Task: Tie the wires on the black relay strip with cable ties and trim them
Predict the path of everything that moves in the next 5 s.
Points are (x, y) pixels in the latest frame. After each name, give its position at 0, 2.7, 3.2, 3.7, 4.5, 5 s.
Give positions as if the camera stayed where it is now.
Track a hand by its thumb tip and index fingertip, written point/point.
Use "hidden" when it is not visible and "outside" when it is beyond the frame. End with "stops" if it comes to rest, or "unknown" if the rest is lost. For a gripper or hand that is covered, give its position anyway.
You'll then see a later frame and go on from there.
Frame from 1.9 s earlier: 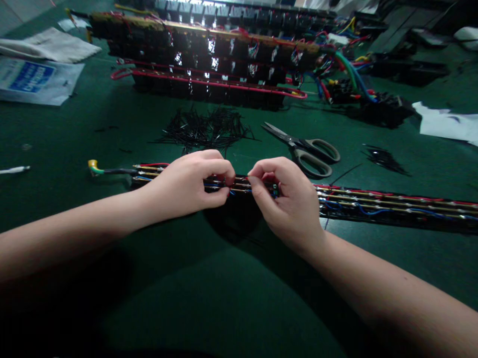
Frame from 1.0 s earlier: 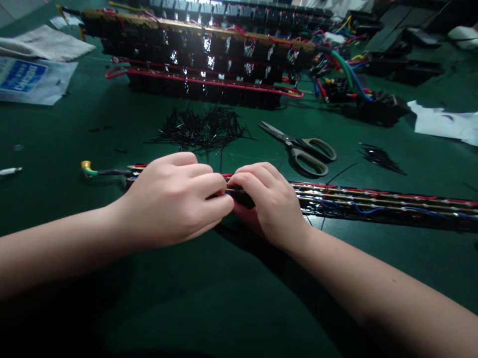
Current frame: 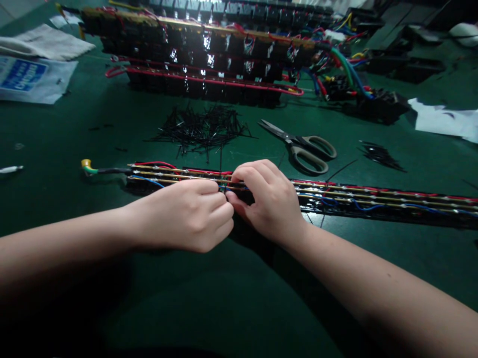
grey-handled scissors: (298, 145) (298, 145) (300, 145) (428, 95) (422, 215) (425, 217)
black cable tie: (221, 181) (229, 173) stops
right hand: (230, 189)/(230, 183) (429, 99)/(390, 95) (307, 161)/(308, 154) (368, 145)/(409, 112) (382, 244)/(397, 220) (396, 242)/(412, 219)

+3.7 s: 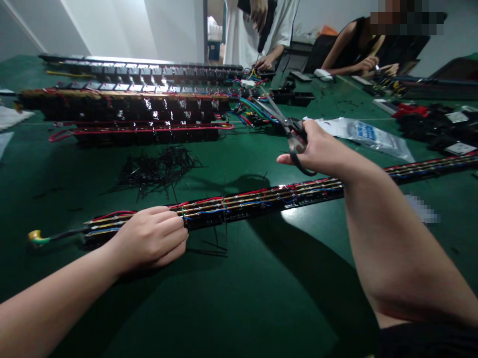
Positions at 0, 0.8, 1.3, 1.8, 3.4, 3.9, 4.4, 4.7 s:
grey-handled scissors: (288, 127) (310, 197) (313, 197) (291, 200) (315, 192) (338, 220) (336, 220) (327, 217)
right hand: (275, 159)/(290, 133) (304, 222)/(309, 203) (311, 218)/(316, 199) (286, 221)/(299, 201) (308, 214)/(312, 195) (332, 235)/(340, 232) (327, 228)/(343, 229) (320, 230)/(332, 228)

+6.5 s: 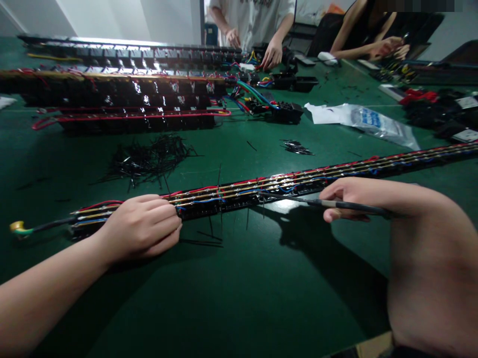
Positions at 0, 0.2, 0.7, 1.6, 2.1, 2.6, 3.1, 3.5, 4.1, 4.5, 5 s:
grey-handled scissors: (326, 203) (325, 203) (319, 200) (314, 198) (316, 179) (268, 190) (245, 194) (240, 192) (243, 188) (240, 181) (213, 201)
left hand: (179, 223)/(172, 228) (180, 223)/(173, 227) (250, 225)/(252, 232) (273, 204)/(283, 230) (197, 176)/(186, 177) (225, 168)/(217, 173) (217, 170)/(206, 176) (213, 169)/(210, 175) (217, 163)/(209, 169) (183, 160)/(168, 165) (168, 182)/(162, 186)
right hand: (319, 221)/(338, 216) (317, 220)/(336, 216) (316, 219)/(332, 211) (312, 215)/(326, 214) (307, 199)/(311, 195) (258, 209)/(287, 201) (239, 214)/(260, 195) (234, 212)/(257, 192) (247, 197)/(261, 189) (238, 203)/(258, 181) (211, 220)/(231, 194)

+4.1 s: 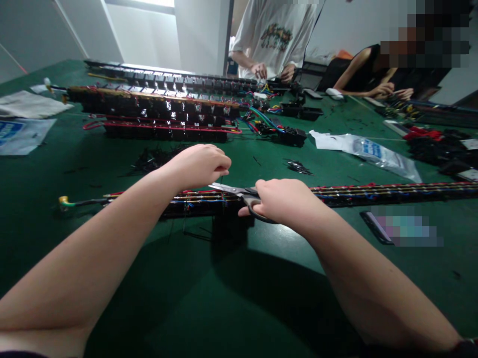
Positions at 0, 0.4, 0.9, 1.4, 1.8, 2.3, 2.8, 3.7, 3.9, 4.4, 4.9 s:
grey-handled scissors: (245, 195) (243, 189) (217, 202) (204, 198) (202, 196) (224, 185) (277, 202) (274, 204) (273, 204) (271, 206) (255, 205)
left hand: (225, 170)/(218, 175) (197, 165)/(184, 168) (183, 181)/(177, 184) (183, 179)/(179, 184) (182, 179)/(180, 185) (175, 163)/(176, 160) (228, 213)/(203, 220) (220, 222)/(219, 231) (220, 222)/(218, 230) (211, 220)/(207, 232) (182, 177)/(161, 187)
right hand: (248, 202)/(261, 199) (239, 207)/(259, 191) (215, 218)/(235, 199) (212, 208)/(223, 195) (212, 207)/(219, 194) (216, 207)/(241, 199) (279, 215)/(289, 220) (270, 216)/(284, 223) (271, 217)/(287, 222) (272, 220)/(290, 218) unknown

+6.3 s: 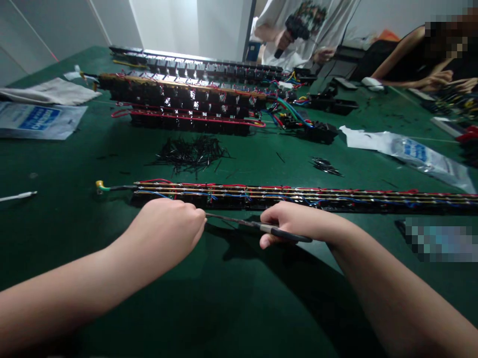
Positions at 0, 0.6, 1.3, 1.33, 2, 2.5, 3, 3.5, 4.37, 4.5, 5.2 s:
grey-handled scissors: (260, 227) (281, 198) (261, 169) stops
left hand: (203, 216)/(191, 228) (182, 161)/(183, 159) (191, 181)/(190, 181) (191, 181)/(189, 182) (190, 183)/(188, 183) (190, 185)/(188, 184) (189, 184)/(188, 183) (187, 193)/(191, 187) (194, 186)/(196, 187) (192, 184)/(193, 184) (193, 187)/(190, 188)
right hand: (256, 248)/(275, 237) (277, 222)/(287, 212) (267, 175)/(272, 175) (267, 175)/(272, 175) (219, 223)/(220, 220) (202, 224)/(203, 227) (181, 223)/(183, 217) (189, 201)/(189, 198) (193, 190)/(193, 181) (192, 191)/(191, 179) (188, 192)/(191, 179)

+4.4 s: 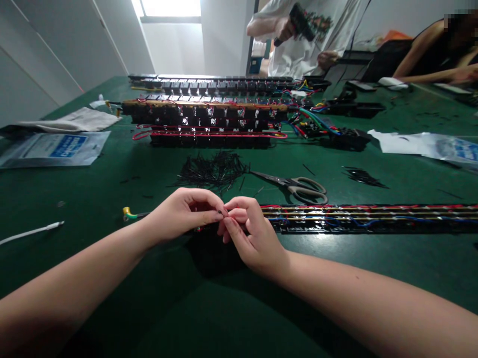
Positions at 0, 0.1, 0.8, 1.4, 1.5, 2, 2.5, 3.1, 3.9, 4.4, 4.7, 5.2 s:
black cable tie: (225, 216) (224, 216) (223, 218) (225, 215) (221, 219) (207, 229) (206, 223) (201, 216) (200, 200) stops
left hand: (227, 217)/(226, 216) (226, 216)/(224, 212) (226, 218)/(221, 217) (223, 210)/(221, 210) (215, 198)/(213, 197) (197, 205)/(198, 205) (197, 206)/(199, 207) (199, 203)/(199, 206) (200, 197)/(198, 196) (193, 198)/(196, 199) stops
right hand: (225, 221)/(224, 210) (224, 222)/(222, 208) (221, 224)/(222, 208) (228, 220)/(228, 216) (227, 224)/(227, 221) (218, 245)/(213, 247) (215, 237)/(212, 238) (206, 228)/(210, 232) (207, 202)/(205, 205) (211, 198)/(206, 203) stops

